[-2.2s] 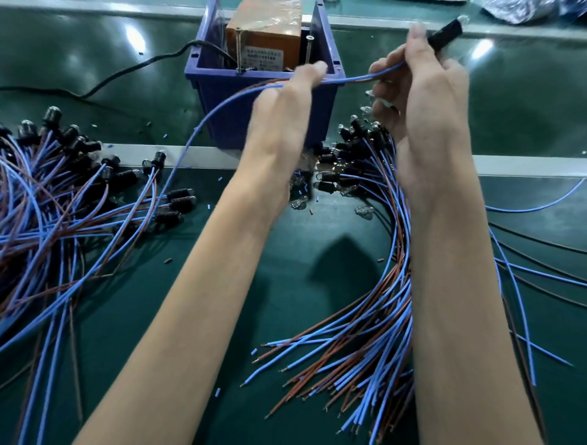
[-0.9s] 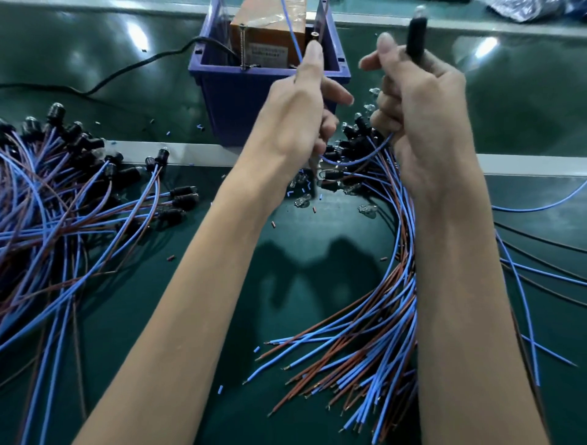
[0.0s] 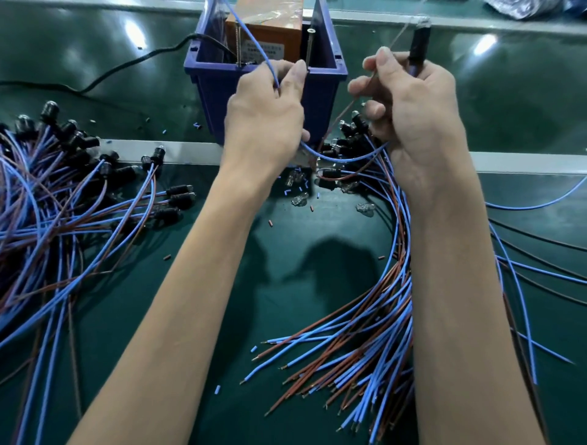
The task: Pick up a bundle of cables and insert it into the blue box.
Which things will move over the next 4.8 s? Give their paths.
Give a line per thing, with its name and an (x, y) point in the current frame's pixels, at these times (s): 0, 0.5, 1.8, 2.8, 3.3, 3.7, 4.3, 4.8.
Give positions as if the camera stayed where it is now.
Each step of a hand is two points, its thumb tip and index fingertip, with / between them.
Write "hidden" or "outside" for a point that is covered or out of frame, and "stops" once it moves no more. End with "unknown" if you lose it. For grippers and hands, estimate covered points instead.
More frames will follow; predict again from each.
black indicator lamp with blue and brown wires: (321, 158) (322, 165) (315, 175) (325, 182) (329, 186) stops
left hand: (295, 62)/(306, 76) (302, 61)/(251, 50) (239, 91)/(246, 95) (268, 95)/(269, 112) (284, 98)/(288, 121) (292, 99)/(295, 126) (291, 100)/(298, 121) (289, 93)/(300, 104)
right hand: (378, 54)/(366, 67) (374, 80)/(355, 67) (337, 86)/(319, 75) (339, 90)/(315, 82) (339, 93)/(315, 86) (335, 91)/(314, 88) stops

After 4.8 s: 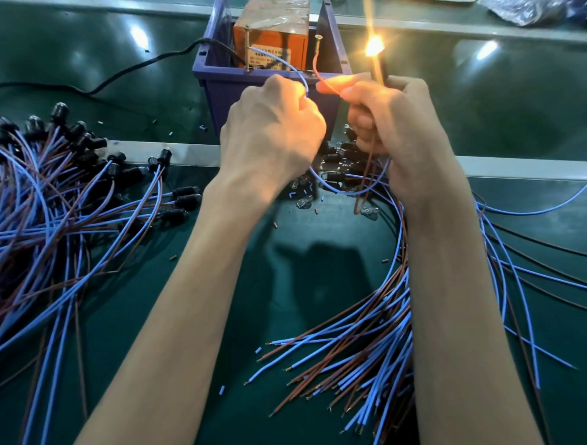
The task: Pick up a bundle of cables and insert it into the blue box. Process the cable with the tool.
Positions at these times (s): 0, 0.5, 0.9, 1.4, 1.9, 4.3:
black indicator lamp with blue and brown wires: (336, 191) (304, 191) (355, 149) (385, 190) (387, 252) hidden
left hand: (296, 98)/(306, 108) (290, 92)/(277, 22) (377, 128)/(358, 166) (379, 199)/(369, 222) (386, 262)/(361, 240) (381, 41)/(393, 138)
right hand: (341, 92)/(319, 91) (380, 45)/(345, 110) (455, 35)/(415, 73) (447, 68)/(434, 81) (365, 137)/(381, 130) (381, 32)/(365, 58)

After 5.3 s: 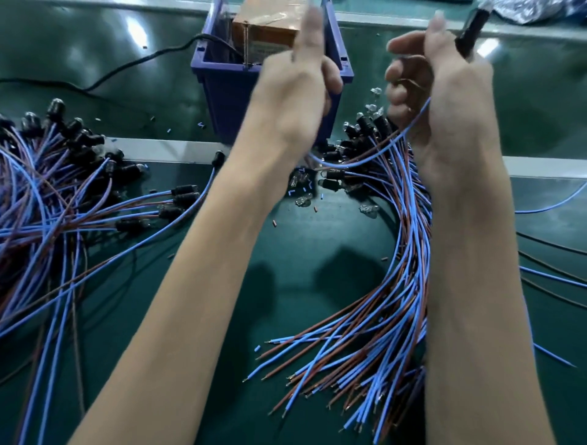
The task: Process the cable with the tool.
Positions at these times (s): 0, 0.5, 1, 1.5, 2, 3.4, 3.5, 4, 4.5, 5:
black indicator lamp with blue and brown wires: (319, 162) (328, 179) (329, 200) (326, 219) (318, 211) (313, 193) (313, 193) (317, 176) (315, 192) (320, 192)
left hand: (309, 9)/(337, 91) (365, 76)/(357, 138) (369, 113)/(375, 146) (342, 113)/(348, 145) (335, 74)/(354, 100) (245, 67)/(264, 24) (254, 59)/(273, 22) (222, 19)/outside (201, 71)/(220, 59) (205, 79)/(235, 69)
right hand: (430, 21)/(390, 52) (403, 25)/(393, 47) (400, 31)/(392, 48) (376, 54)/(384, 59) (340, 70)/(336, 90) (340, 71)/(346, 71) (343, 69)/(347, 70) (365, 69)/(363, 56) (344, 88)/(335, 78) (345, 88)/(348, 90)

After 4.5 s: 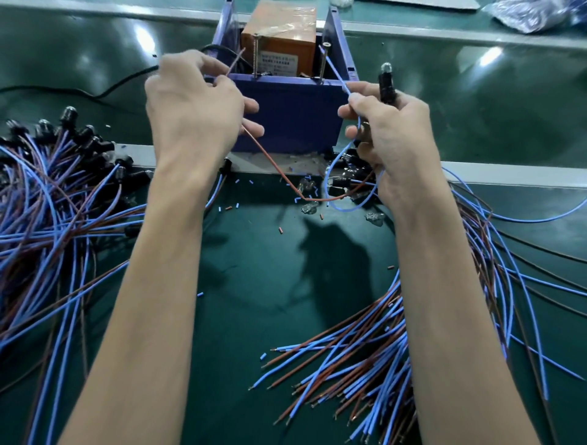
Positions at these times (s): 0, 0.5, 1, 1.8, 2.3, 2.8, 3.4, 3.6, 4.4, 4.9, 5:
black indicator lamp with blue and brown wires: (321, 199) (326, 199) (326, 200) (327, 204) (328, 205) (310, 204) (332, 173) (335, 172) (363, 247) (400, 258) (392, 258)
left hand: (211, 81)/(231, 70) (216, 89)/(245, 79) (218, 89)/(255, 82) (224, 87)/(257, 83) (234, 87)/(261, 84) (247, 56)/(250, 49) (370, 175)/(330, 188) (371, 181)/(329, 198) (365, 249)/(371, 234) (411, 243)/(392, 249) (380, 218)/(355, 224)
right hand: (351, 97)/(343, 88) (352, 98)/(356, 100) (353, 100)/(364, 101) (352, 100)/(382, 105) (349, 100)/(374, 105) (365, 63)/(341, 109) (439, 47)/(406, 82) (451, 57)/(423, 87) (373, 111)/(376, 129) (369, 122)/(367, 116) (367, 126)/(367, 116)

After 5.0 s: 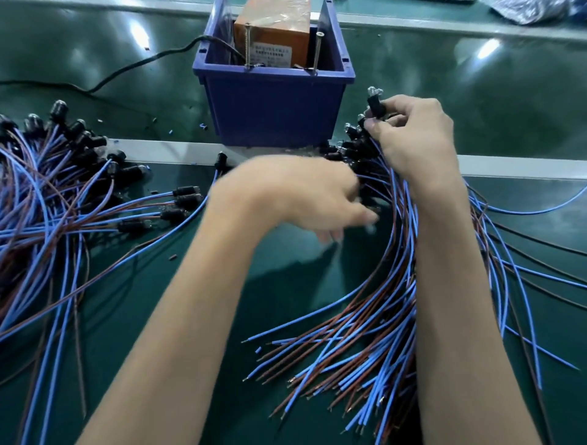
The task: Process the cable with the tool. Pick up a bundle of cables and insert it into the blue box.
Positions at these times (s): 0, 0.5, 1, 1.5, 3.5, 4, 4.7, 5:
black indicator lamp with blue and brown wires: (125, 259) (104, 273) (139, 249) (231, 255) hidden hidden (326, 201) (321, 214)
left hand: (375, 211)/(350, 217) (240, 200)/(219, 183) (226, 176)/(208, 166) (342, 132)/(327, 139) unknown
right hand: (361, 118)/(361, 108) (367, 105)/(371, 105) (366, 101)/(366, 107) (316, 84)/(311, 111) unknown

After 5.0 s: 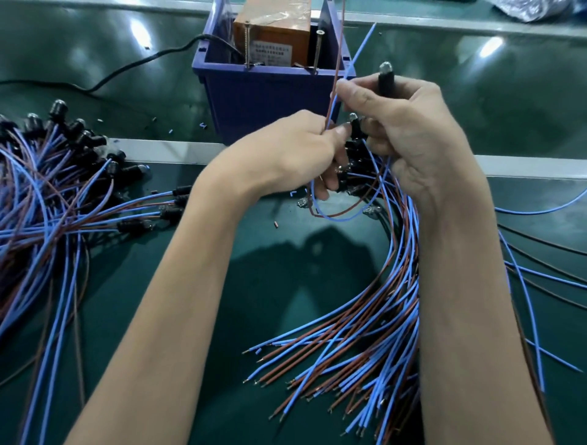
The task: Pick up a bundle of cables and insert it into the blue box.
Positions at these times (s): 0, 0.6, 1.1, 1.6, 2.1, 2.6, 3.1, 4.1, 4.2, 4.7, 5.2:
black indicator lamp with blue and brown wires: (321, 214) (330, 232) (326, 240) (330, 228) (325, 196) (332, 196) (323, 201) stops
left hand: (346, 124)/(342, 162) (314, 126)/(315, 154) (316, 138)/(322, 149) (282, 93)/(297, 114) (230, 40)/(238, 24) (214, 46)/(219, 31) (219, 53)/(226, 37) (225, 63)/(231, 49) (224, 63)/(230, 49) (233, 67)/(241, 55) (237, 64)/(246, 54)
right hand: (336, 86)/(346, 97) (315, 142)/(324, 142) (301, 172)/(319, 170) (322, 122)/(321, 131) (358, 91)/(341, 85) (363, 89)/(352, 91) (344, 89)/(329, 83) (344, 94)/(326, 89) stops

